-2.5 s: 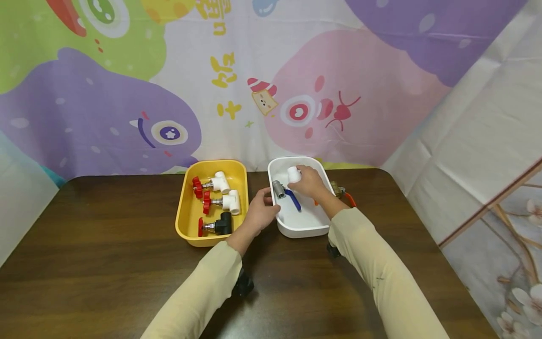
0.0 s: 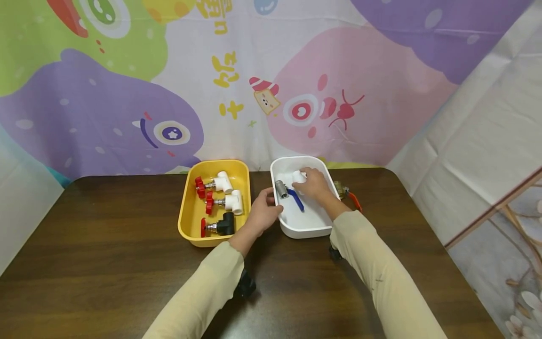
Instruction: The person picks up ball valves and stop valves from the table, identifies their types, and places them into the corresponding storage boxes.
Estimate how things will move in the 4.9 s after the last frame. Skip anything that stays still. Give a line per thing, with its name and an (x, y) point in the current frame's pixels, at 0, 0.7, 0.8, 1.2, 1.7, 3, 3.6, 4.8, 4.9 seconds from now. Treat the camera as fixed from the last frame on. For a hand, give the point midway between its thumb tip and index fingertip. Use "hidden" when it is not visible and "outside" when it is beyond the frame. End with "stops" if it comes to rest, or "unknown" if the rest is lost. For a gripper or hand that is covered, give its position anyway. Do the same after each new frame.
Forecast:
right hand: (293, 177) (303, 165) (306, 165) (319, 165) (332, 172) (330, 185) (332, 185) stops

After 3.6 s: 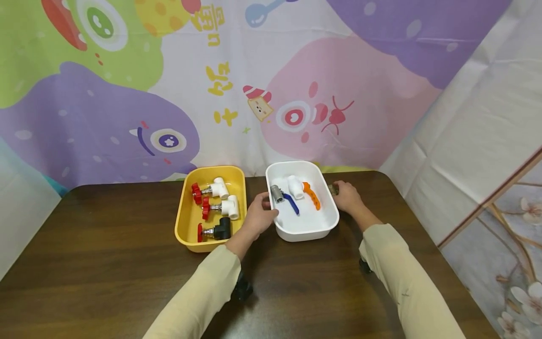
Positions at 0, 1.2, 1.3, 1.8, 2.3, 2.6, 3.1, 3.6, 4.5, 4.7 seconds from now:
brass ball valve with red handle: (334, 189) (339, 188) (340, 187) (344, 183) (344, 179) (341, 178) (336, 179) (332, 180) (319, 186) (315, 188)
right hand: (326, 188) (329, 187) (330, 186) (334, 182) (334, 179) (332, 179) (327, 179) (322, 182) (309, 186) (305, 188)

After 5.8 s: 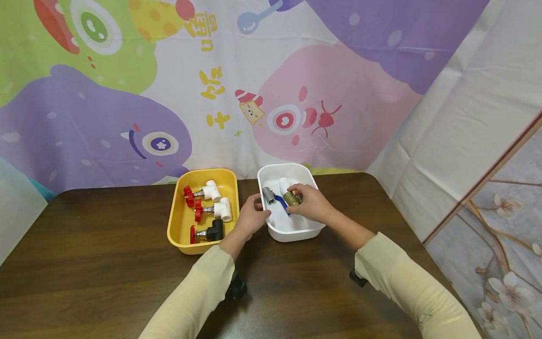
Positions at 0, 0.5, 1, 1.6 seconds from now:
brass ball valve with red handle: (292, 199) (286, 208) (281, 212) (277, 213)
right hand: (284, 199) (279, 208) (274, 212) (268, 213)

